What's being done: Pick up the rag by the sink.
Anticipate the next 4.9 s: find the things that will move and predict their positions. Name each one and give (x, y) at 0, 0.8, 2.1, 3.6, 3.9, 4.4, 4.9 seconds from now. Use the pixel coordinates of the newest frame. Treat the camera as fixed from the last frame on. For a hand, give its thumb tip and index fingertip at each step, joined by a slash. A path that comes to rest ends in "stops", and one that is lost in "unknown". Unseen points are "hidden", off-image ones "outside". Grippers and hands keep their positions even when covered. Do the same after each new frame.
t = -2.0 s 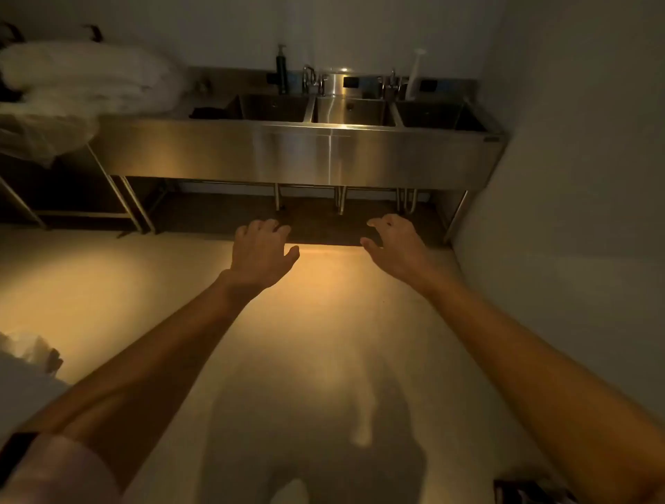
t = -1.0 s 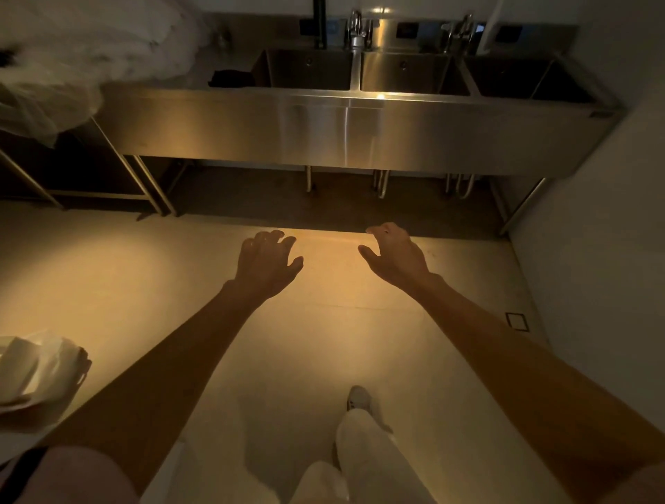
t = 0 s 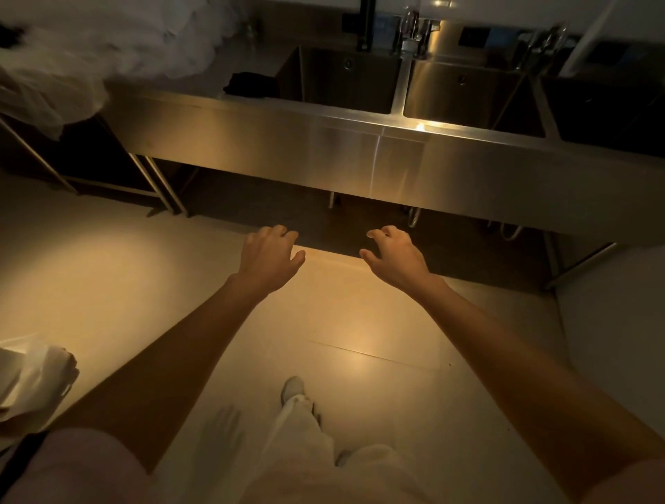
left hand: (304, 249)/(294, 231) (243, 181)/(239, 170) (229, 103)/(226, 100) (233, 54)/(233, 53) (244, 54)/(247, 52) (234, 59)/(241, 59) (228, 55)/(237, 54)
right hand: (360, 249)/(370, 230) (290, 179)/(300, 171) (268, 113)/(274, 108) (252, 70)/(262, 63) (252, 75)/(267, 69) (236, 87)/(256, 78) (253, 81)/(263, 79)

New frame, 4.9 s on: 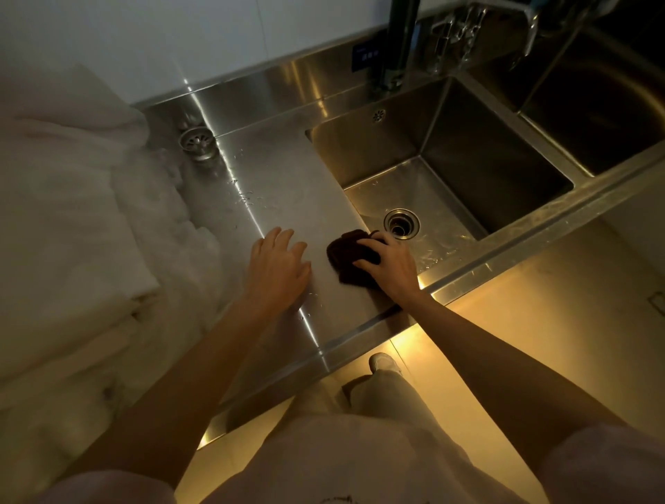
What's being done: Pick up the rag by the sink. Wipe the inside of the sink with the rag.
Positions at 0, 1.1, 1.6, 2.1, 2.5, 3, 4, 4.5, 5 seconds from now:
dark brown rag: (355, 257) (586, 189) outside outside outside outside outside outside outside
left hand: (308, 256)/(304, 238) (469, 160)/(461, 139) outside outside outside outside outside outside outside
right hand: (357, 260)/(359, 240) (618, 159)/(640, 129) outside outside outside outside outside outside outside

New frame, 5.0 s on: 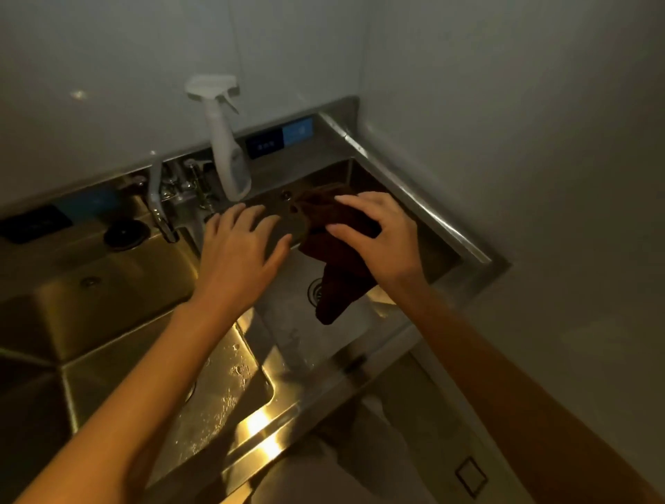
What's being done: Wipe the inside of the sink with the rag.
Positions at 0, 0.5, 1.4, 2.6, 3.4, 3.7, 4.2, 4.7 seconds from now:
dark brown rag: (339, 247) (340, 224) (281, 271) (286, 287) (284, 281) (269, 278) (268, 273) (261, 278)
left hand: (285, 236)/(274, 216) (294, 253)/(279, 240) (258, 284)/(250, 278) (265, 278)/(258, 267) (264, 282)/(259, 275) stops
right hand: (330, 224)/(338, 196) (333, 219)/(329, 199) (284, 266)/(272, 257) (297, 314)/(279, 290) (288, 288)/(280, 281) (269, 289)/(262, 280) (269, 281)/(261, 273) (262, 285)/(252, 278)

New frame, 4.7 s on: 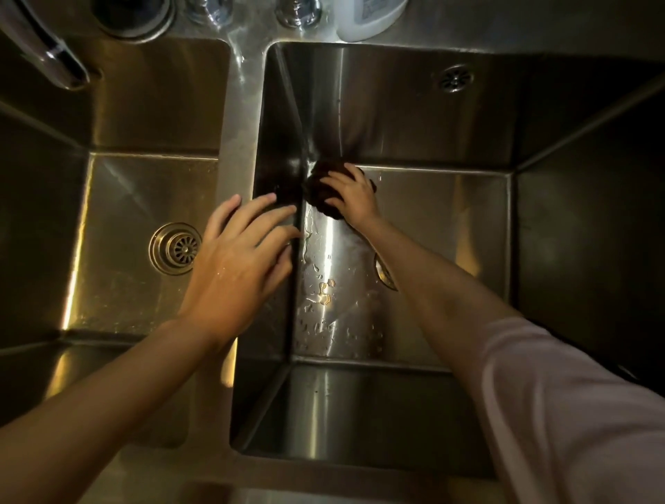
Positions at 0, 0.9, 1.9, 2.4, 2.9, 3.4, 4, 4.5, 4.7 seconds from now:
dark brown rag: (335, 188) (332, 217) (340, 202) (340, 235) (384, 199) (327, 198) (343, 244) (363, 193) (366, 240)
right hand: (329, 201)/(323, 180) (328, 233)/(324, 213) (345, 215)/(336, 197) (347, 253)/(337, 237) (385, 214)/(384, 195) (326, 213)/(316, 195) (345, 259)/(342, 241) (362, 205)/(364, 188) (370, 254)/(368, 237)

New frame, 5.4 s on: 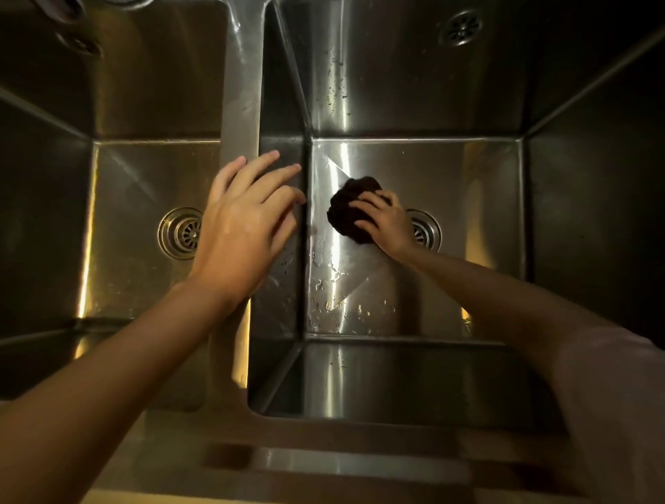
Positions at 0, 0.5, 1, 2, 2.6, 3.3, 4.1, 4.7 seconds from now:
dark brown rag: (355, 209) (329, 232) (364, 239) (338, 270) (364, 267) (366, 265) (353, 288) (327, 280)
right hand: (359, 221)/(355, 204) (328, 243)/(320, 230) (369, 252)/(362, 236) (340, 283)/(331, 269) (369, 282)/(361, 266) (370, 279)/(363, 260) (355, 302)/(347, 285) (325, 294)/(318, 281)

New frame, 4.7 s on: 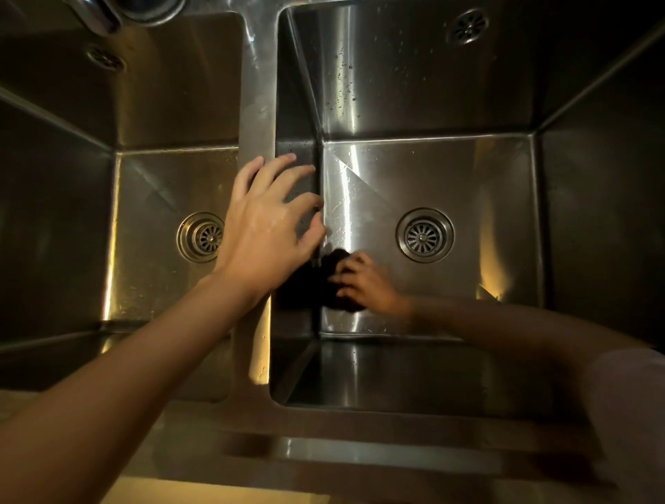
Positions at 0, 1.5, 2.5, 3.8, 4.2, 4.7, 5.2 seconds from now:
dark brown rag: (341, 280) (387, 311) (375, 306) (389, 207) (433, 163) (358, 215) (394, 161)
right hand: (340, 293)/(332, 280) (398, 336)/(387, 321) (377, 323)/(369, 307) (390, 213)/(386, 198) (435, 165)/(437, 152) (359, 222)/(353, 210) (396, 159)/(397, 146)

